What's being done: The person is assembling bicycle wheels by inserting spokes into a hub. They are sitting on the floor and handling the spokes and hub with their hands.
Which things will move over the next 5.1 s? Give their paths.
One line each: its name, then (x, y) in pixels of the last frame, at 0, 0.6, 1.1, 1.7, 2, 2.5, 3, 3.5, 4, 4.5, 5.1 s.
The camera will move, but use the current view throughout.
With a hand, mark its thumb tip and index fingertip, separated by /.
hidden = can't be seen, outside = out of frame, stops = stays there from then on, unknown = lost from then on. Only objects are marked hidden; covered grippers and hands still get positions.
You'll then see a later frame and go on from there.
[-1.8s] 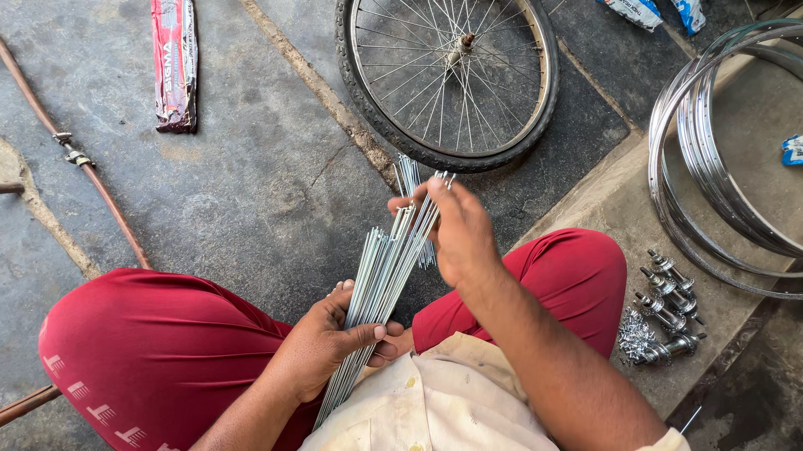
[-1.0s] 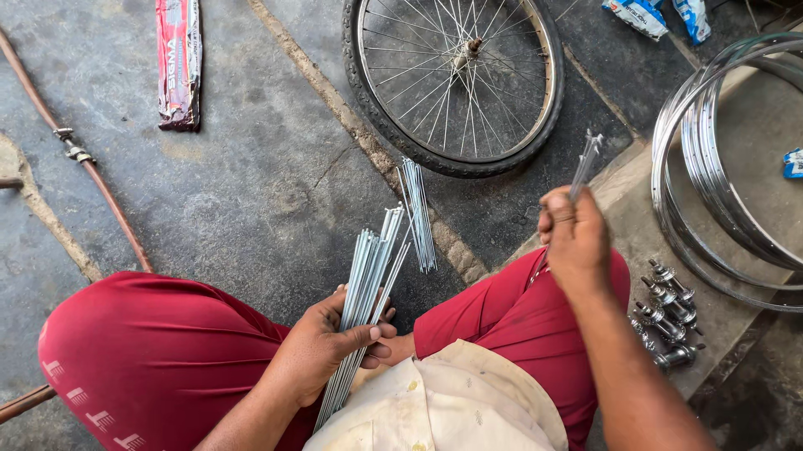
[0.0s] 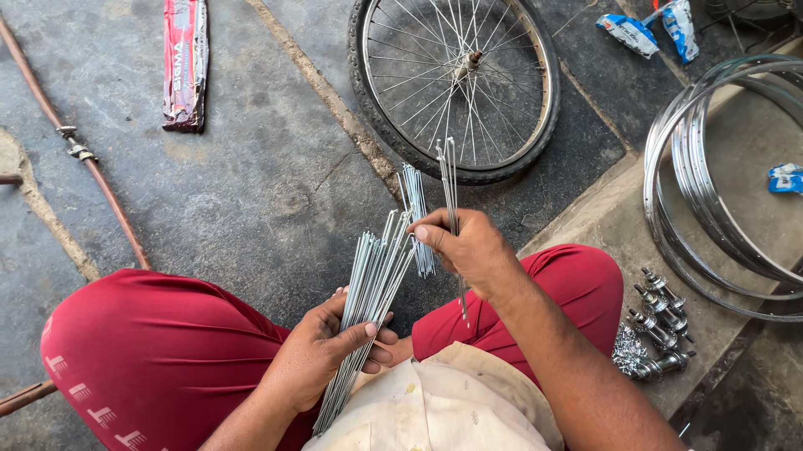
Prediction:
large bundle of silver spokes: (364, 316) (364, 316) (364, 315) (365, 317) (368, 317) (370, 319) (365, 322) (345, 326) (349, 328) (347, 324) (344, 319)
small bunch of silver spokes: (453, 225) (446, 236) (431, 240) (431, 242) (432, 235) (431, 230) (467, 146) (583, 113) (548, 160) (485, 197) (428, 218)
left hand: (372, 323)/(382, 312) (373, 323)/(382, 311) (378, 322)/(384, 312) (376, 323)/(383, 310) (378, 321)/(383, 311) (380, 320)/(388, 310) (384, 332)/(391, 328) (362, 315)/(371, 304) (366, 312)/(373, 303) (365, 312)/(378, 293) (355, 313)/(368, 291)
right hand: (418, 230)/(412, 234) (425, 228)/(414, 248) (401, 233)/(410, 249) (400, 238)/(406, 252) (395, 241)/(404, 247) (395, 231)/(401, 242) (476, 91)/(469, 112) (642, 26)/(609, 48) (528, 128)/(531, 167) (469, 175)/(465, 210) (430, 227)/(438, 212)

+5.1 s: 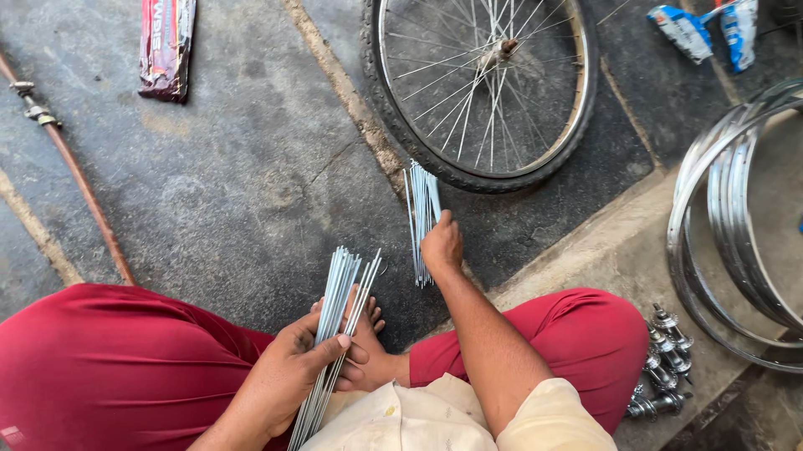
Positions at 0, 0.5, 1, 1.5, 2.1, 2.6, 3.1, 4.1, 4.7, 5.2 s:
large bundle of silver spokes: (330, 345) (330, 347) (330, 363) (337, 370) (345, 365) (350, 365) (318, 360) (316, 378) (340, 283) (339, 284)
left hand: (344, 341)/(360, 313) (345, 339)/(357, 310) (326, 338)/(348, 323) (336, 349)/(357, 337) (337, 343)/(358, 328) (348, 351)/(362, 325) (341, 344)/(345, 320) (357, 341)/(354, 328) (351, 295)/(368, 269) (342, 274)/(353, 252)
right hand: (432, 229)/(443, 214) (394, 206)/(382, 212) (361, 297)/(360, 261) (372, 258)/(370, 253) (384, 243)/(383, 229) (385, 245)/(368, 259) (526, 120)/(503, 129) (334, 308)/(306, 290) (350, 374)/(348, 361) (364, 341)/(354, 343)

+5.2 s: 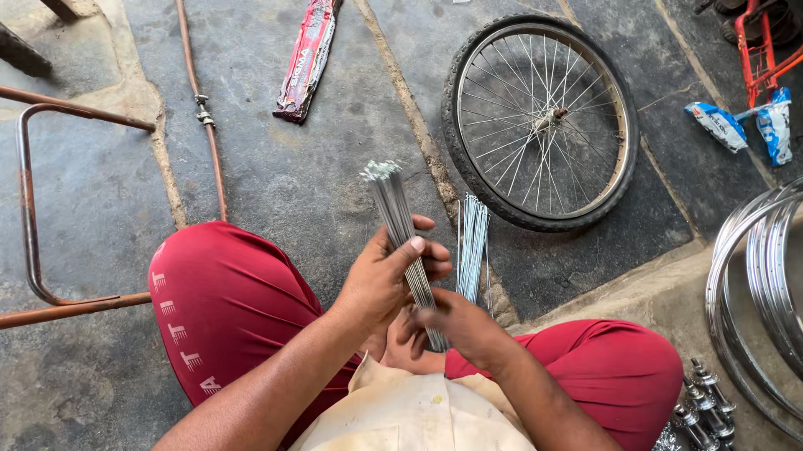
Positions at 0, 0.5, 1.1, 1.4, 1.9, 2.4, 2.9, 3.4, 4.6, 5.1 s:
large bundle of silver spokes: (409, 253) (411, 222) (439, 248) (453, 247) (461, 263) (468, 262) hidden hidden hidden hidden
silver wheel hub: hidden hidden hidden hidden hidden hidden hidden hidden (653, 278) (420, 183)
left hand: (416, 239)/(426, 227) (429, 225)/(430, 218) (450, 239)/(452, 235) (461, 238)/(458, 231) (472, 248)/(467, 242) (471, 244)/(465, 234) (431, 257)/(426, 261) (421, 216)/(417, 217) (494, 275)/(501, 240) (449, 195)/(443, 199)
right hand: (420, 305)/(408, 312) (483, 261)/(446, 262) (479, 255)/(492, 250) (479, 249)/(484, 244) (467, 256)/(476, 247) (478, 257)/(492, 247) (478, 250)/(498, 241) (489, 224)/(501, 224) (634, 290)/(642, 267) (478, 254)/(489, 259)

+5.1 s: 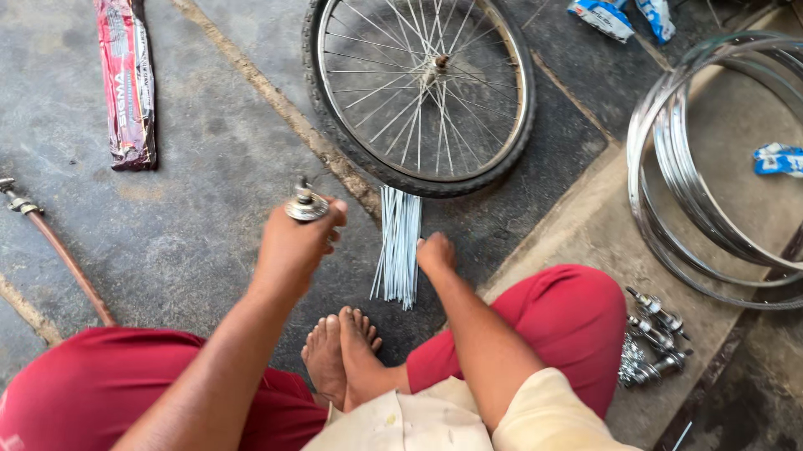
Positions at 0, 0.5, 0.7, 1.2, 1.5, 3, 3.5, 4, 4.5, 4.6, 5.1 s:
silver wheel hub: (306, 208) (346, 232) (344, 230) (330, 219) (296, 210) (343, 221) (354, 225) (347, 217) (350, 222) stops
small bunch of silver spokes: hidden hidden (425, 255) (399, 284) (374, 234) (434, 168) (414, 138) (402, 188) (446, 153) (439, 152) (366, 175)
left hand: (343, 211)/(341, 214) (370, 237)/(361, 241) (371, 237)/(357, 241) (356, 226)/(338, 239) (325, 211)/(315, 221) (354, 240)/(351, 210) (365, 247)/(366, 214) (357, 241)/(353, 206) (365, 243)/(352, 213) (365, 243)/(352, 213) (368, 243)/(355, 219)
right hand: (412, 236)/(425, 236) (404, 237)/(412, 238) (422, 245)/(431, 242) (392, 261)/(387, 267) (365, 247)/(356, 248) (385, 203)/(381, 197) (377, 185)/(374, 177) (396, 223)/(377, 217) (408, 179)/(403, 161) (399, 180)/(396, 163) (355, 198)/(353, 185)

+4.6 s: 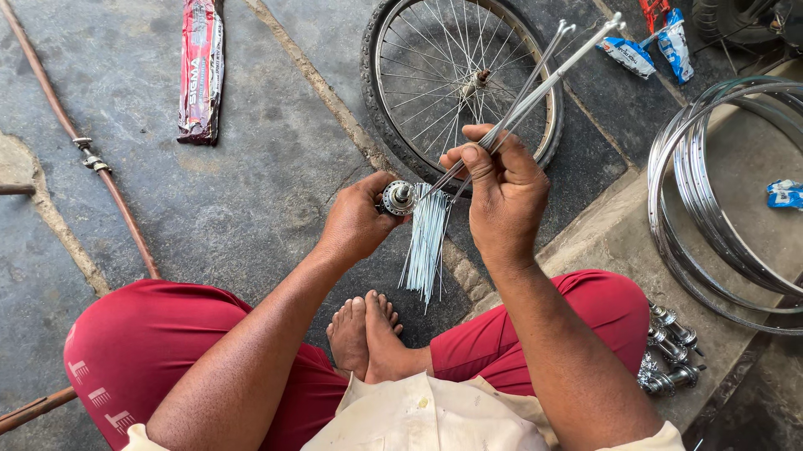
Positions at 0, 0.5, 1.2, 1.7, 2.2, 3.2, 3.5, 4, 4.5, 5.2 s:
small bunch of silver spokes: (504, 125) (438, 141) (504, 113) (470, 121) (506, 114) (428, 192) (518, 116) (506, 114) (447, 191) (507, 118)
left hand: (411, 219)/(402, 190) (414, 219)/(404, 197) (419, 225)/(409, 188) (420, 227)/(409, 189) (425, 227)/(400, 193) (426, 225)/(401, 193) (426, 228)/(395, 198) (427, 228)/(392, 198) (417, 217)/(391, 194) (417, 217)/(391, 202)
right hand: (466, 148)/(464, 133) (425, 160)/(424, 150) (464, 145)/(462, 133) (437, 153)/(437, 143) (471, 141)/(465, 133) (439, 204)/(443, 200) (486, 133)/(478, 124) (468, 140)/(461, 131) (436, 202)/(435, 192) (471, 140)/(465, 128)

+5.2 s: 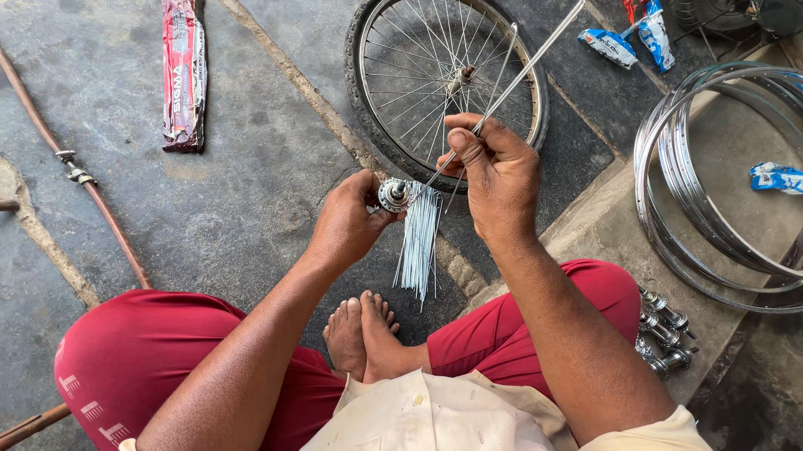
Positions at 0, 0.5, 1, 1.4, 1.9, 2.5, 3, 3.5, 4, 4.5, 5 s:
silver wheel hub: (394, 195) (401, 198) (401, 194) (401, 196) (405, 197) (403, 195) (393, 188) (379, 177) (384, 172) (397, 174) (400, 174)
small bunch of silver spokes: (489, 113) (434, 151) (509, 112) (441, 150) (515, 117) (492, 119) hidden hidden hidden hidden hidden
single silver spoke: hidden hidden hidden hidden hidden hidden hidden hidden (442, 182) (505, 99) (419, 161)
left hand: (406, 215)/(380, 201) (410, 216)/(386, 203) (403, 213)/(388, 201) (398, 212)/(388, 201) (400, 212)/(392, 199) (392, 210)/(387, 201) (379, 200)/(372, 197) (374, 194)/(367, 195) (373, 190)/(370, 190) (385, 192)/(382, 185) (385, 191)/(385, 183)
right hand: (455, 135)/(448, 124) (419, 163)/(418, 149) (478, 126)/(464, 119) (418, 164)/(417, 160) (497, 118)/(472, 112) (467, 121)/(447, 117) (449, 179)/(447, 163) (412, 243)/(424, 241) (428, 213)/(429, 206) (440, 138)/(441, 134) (407, 172)/(418, 157)

